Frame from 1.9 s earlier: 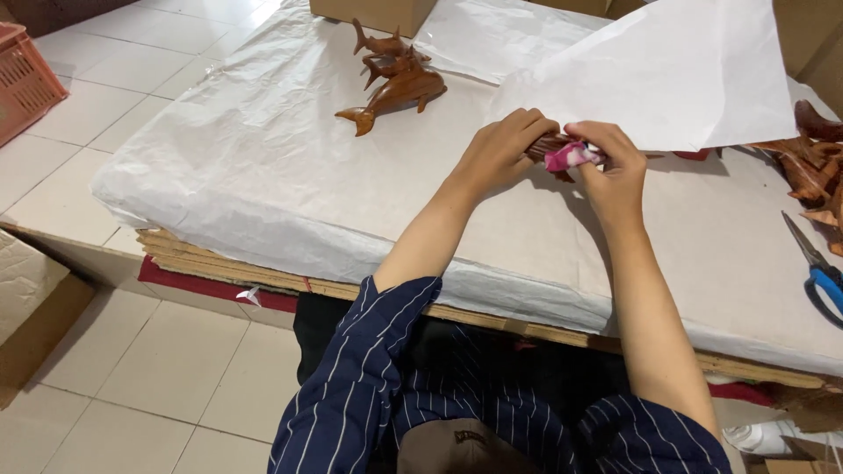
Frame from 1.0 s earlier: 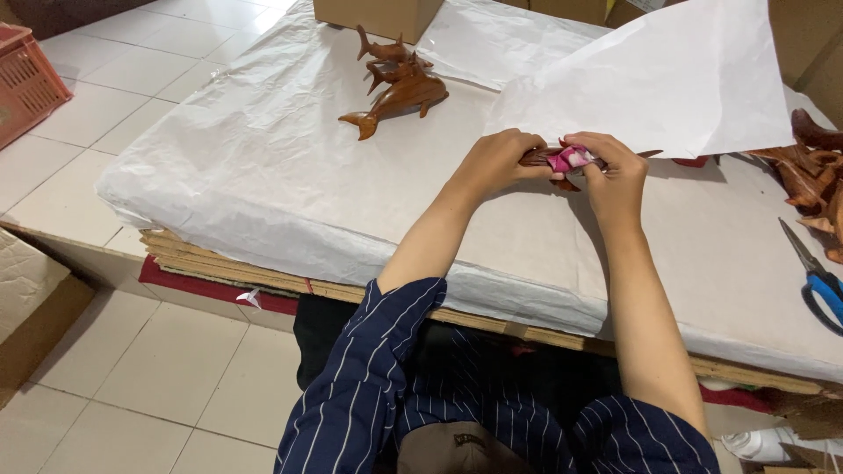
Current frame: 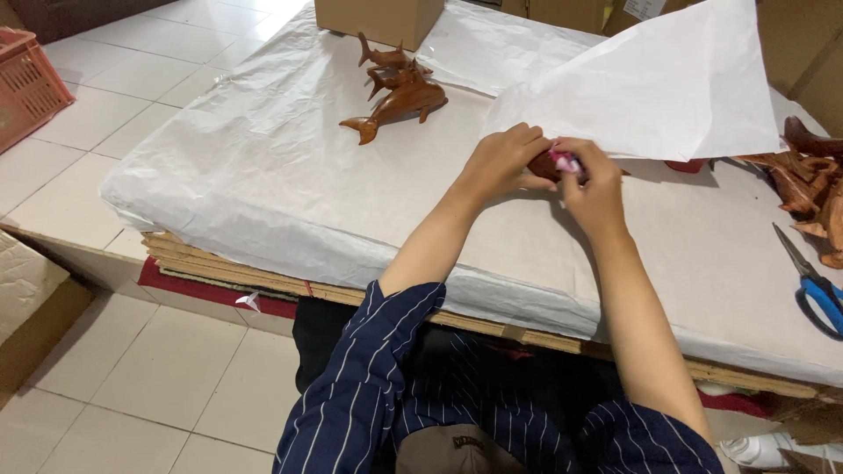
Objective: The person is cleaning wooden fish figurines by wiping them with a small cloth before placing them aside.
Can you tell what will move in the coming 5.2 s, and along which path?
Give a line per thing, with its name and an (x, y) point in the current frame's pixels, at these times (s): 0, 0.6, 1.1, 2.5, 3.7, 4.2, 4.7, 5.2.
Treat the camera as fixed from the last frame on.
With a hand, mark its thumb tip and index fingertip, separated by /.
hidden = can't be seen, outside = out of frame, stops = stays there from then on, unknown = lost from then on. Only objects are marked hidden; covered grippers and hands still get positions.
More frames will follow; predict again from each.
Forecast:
carved wooden whale figurine with white label: (543, 165) (562, 136) (615, 129) (546, 142) (562, 170) (556, 166) (545, 163) (570, 166)
small pink multicolored cloth: (568, 163) (592, 155) (656, 151) (593, 172) (615, 166) (594, 152) (572, 163) (627, 146)
left hand: (557, 195)/(549, 150) (562, 166)/(543, 91) (551, 190)/(557, 143) (539, 167)/(530, 140) (553, 188)/(555, 158) (542, 179)/(543, 154) (530, 175)/(534, 150) (555, 159)/(557, 148)
right hand: (564, 157)/(560, 150) (590, 153)/(582, 133) (642, 130)/(645, 129) (590, 147)/(589, 154) (626, 141)/(598, 162) (593, 147)/(596, 144) (570, 158)/(567, 148) (631, 137)/(622, 141)

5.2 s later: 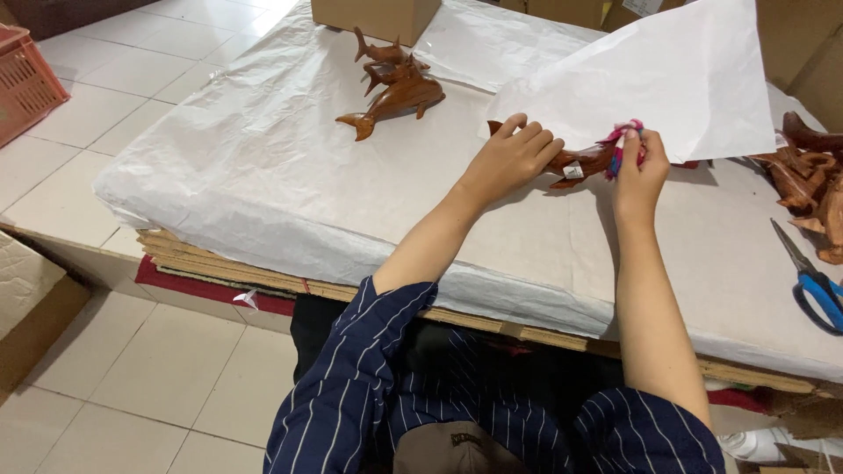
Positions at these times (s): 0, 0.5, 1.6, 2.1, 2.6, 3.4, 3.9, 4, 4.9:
carved wooden whale figurine with white label: (568, 162) (562, 177) (567, 149) (571, 144) (555, 132) (551, 135) (566, 131) (572, 127) (559, 134)
small pink multicolored cloth: (624, 142) (581, 156) (631, 139) (638, 143) (607, 150) (578, 122) (624, 115) (650, 118) (600, 164)
left hand: (552, 156)/(555, 144) (557, 160)/(560, 156) (558, 166)/(552, 136) (556, 165)/(553, 129) (541, 150)/(539, 112) (551, 154)/(558, 106) (564, 153)/(555, 117) (562, 152)/(553, 117) (535, 128)/(558, 110)
right hand: (628, 133)/(620, 137) (583, 148)/(577, 164) (655, 119)/(631, 141) (672, 118)/(630, 137) (623, 125)/(603, 149) (565, 143)/(573, 102) (609, 132)/(618, 98) (637, 135)/(644, 106) (643, 124)/(585, 139)

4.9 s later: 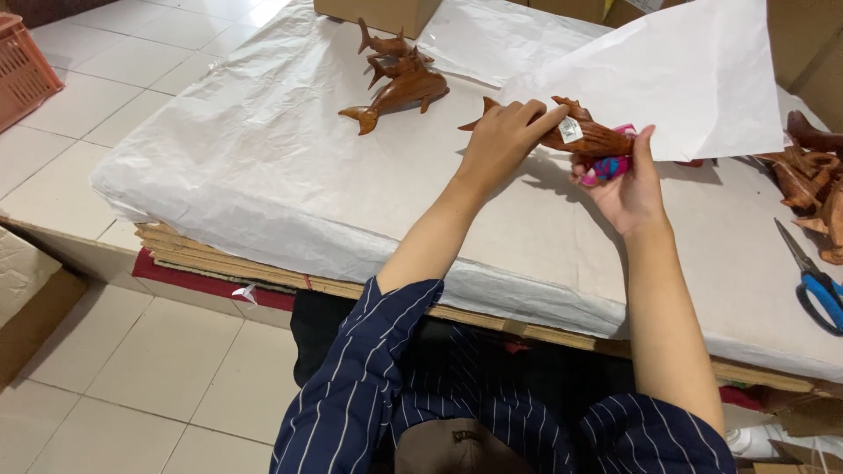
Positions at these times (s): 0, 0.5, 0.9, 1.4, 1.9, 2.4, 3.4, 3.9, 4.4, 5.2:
carved wooden whale figurine with white label: (566, 132) (559, 139) (547, 143) (562, 144) (563, 155) (545, 144) (565, 152) (565, 149) (561, 138) (550, 146)
small pink multicolored cloth: (607, 163) (605, 138) (571, 134) (613, 142) (623, 139) (597, 141) (636, 150) (628, 158) (639, 148) (590, 158)
left hand: (542, 125)/(566, 108) (537, 131)/(551, 120) (532, 131)/(545, 121) (543, 138)/(556, 122) (549, 174)/(552, 138) (533, 160)/(532, 130) (554, 164)/(556, 133) (553, 163)/(555, 132) (550, 157)/(550, 124) (537, 161)/(542, 130)
right hand: (653, 123)/(592, 137) (621, 141)/(604, 121) (574, 148)/(562, 116) (626, 134)/(608, 154) (627, 134)/(620, 141) (578, 147)/(576, 135) (648, 133)/(637, 131) (648, 127)/(628, 134) (641, 129)/(644, 129) (567, 152)/(572, 148)

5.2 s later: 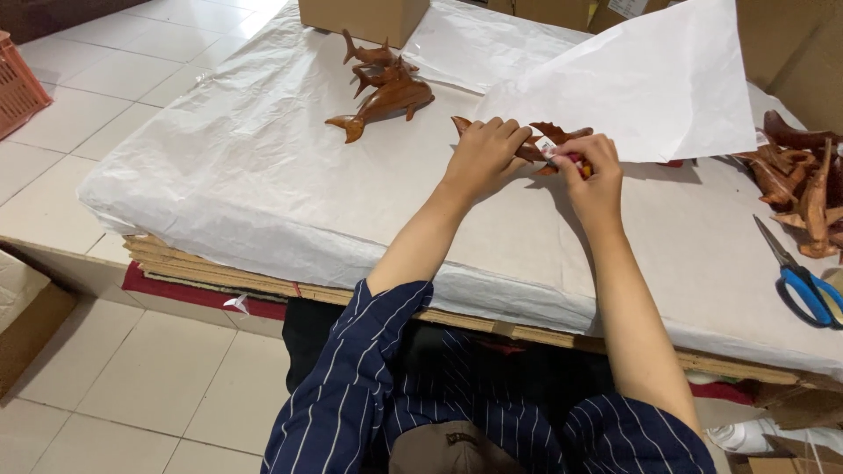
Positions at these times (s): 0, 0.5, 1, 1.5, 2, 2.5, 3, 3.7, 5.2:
carved wooden whale figurine with white label: (536, 149) (543, 154) (541, 150) (535, 141) (530, 150) (526, 128) (540, 146) (528, 131) (532, 138)
small pink multicolored cloth: (574, 159) (595, 159) (600, 155) (594, 151) (551, 160) (596, 156) (589, 164) (587, 156) (573, 166)
left hand: (524, 164)/(528, 134) (527, 170)/(531, 140) (528, 163)/(531, 135) (529, 160)/(523, 126) (517, 165)/(517, 134) (522, 150)/(512, 120) (536, 164)/(530, 137) (523, 150)/(516, 122) (527, 157)/(525, 125)
right hand: (552, 154)/(557, 150) (575, 148)/(581, 145) (580, 143)/(590, 140) (578, 143)/(583, 138) (541, 171)/(532, 169) (598, 143)/(603, 135) (586, 147)/(590, 135) (580, 146)/(582, 135) (564, 153)/(566, 144)

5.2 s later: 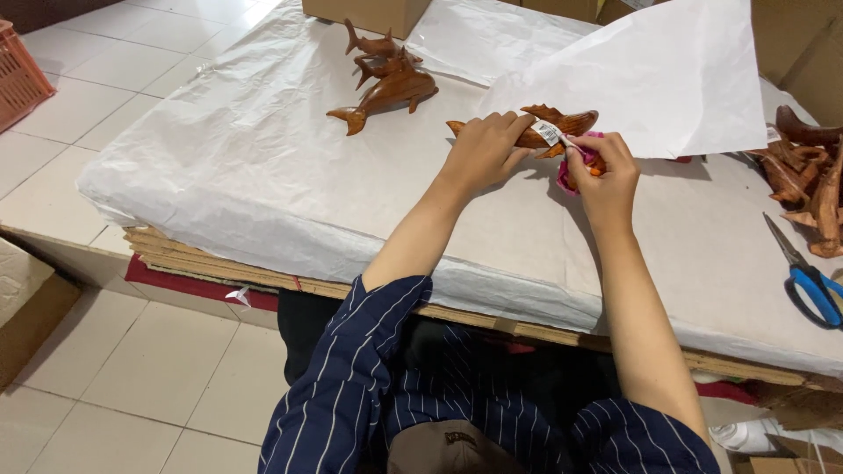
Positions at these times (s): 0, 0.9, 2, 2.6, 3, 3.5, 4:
carved wooden whale figurine with white label: (537, 133) (539, 133) (542, 127) (538, 129) (532, 127) (556, 136) (549, 138)
small pink multicolored cloth: (578, 162) (573, 166) (570, 168) (546, 146) (557, 160) (595, 157) (575, 169)
left hand: (532, 152)/(530, 119) (531, 153)/(529, 119) (533, 148)/(532, 113) (529, 151)/(530, 120) (526, 144)/(519, 114) (551, 156)/(545, 125) (553, 160)/(543, 132)
right hand: (570, 148)/(572, 139) (563, 152)/(563, 144) (557, 149)/(562, 142) (535, 150)/(535, 153) (558, 140)/(559, 144) (613, 137)/(626, 129) (580, 143)/(593, 132)

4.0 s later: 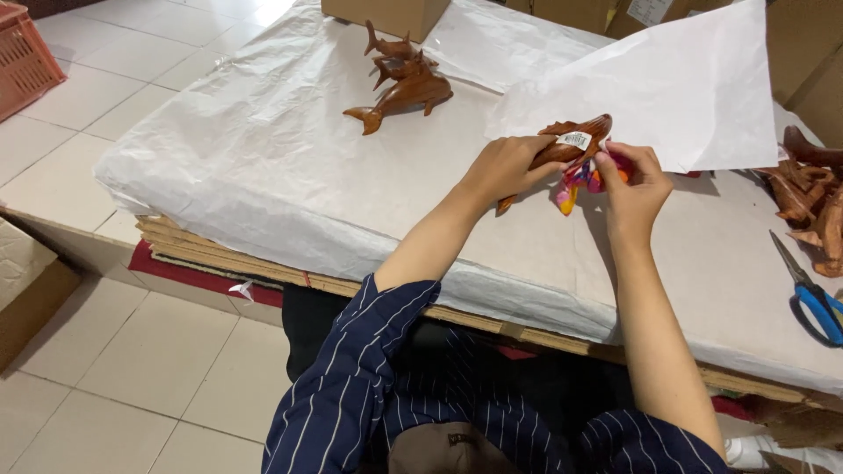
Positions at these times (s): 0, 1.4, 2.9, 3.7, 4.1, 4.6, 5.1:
carved wooden whale figurine with white label: (562, 146) (574, 145) (555, 173) (635, 141) (605, 150) (615, 167) (583, 126)
small pink multicolored cloth: (586, 178) (606, 171) (577, 187) (654, 163) (599, 182) (617, 187) (591, 174)
left hand: (565, 168)/(556, 140) (562, 166)/(559, 140) (546, 184)/(562, 163) (589, 206)/(589, 146) (575, 195)/(578, 149) (576, 198)/(600, 153) (546, 168)/(560, 123)
right hand: (592, 153)/(606, 142) (634, 149)/(639, 140) (579, 183)/(572, 168) (636, 155)/(646, 145) (588, 164)/(591, 160) (618, 159)/(621, 158) (570, 167)/(586, 145)

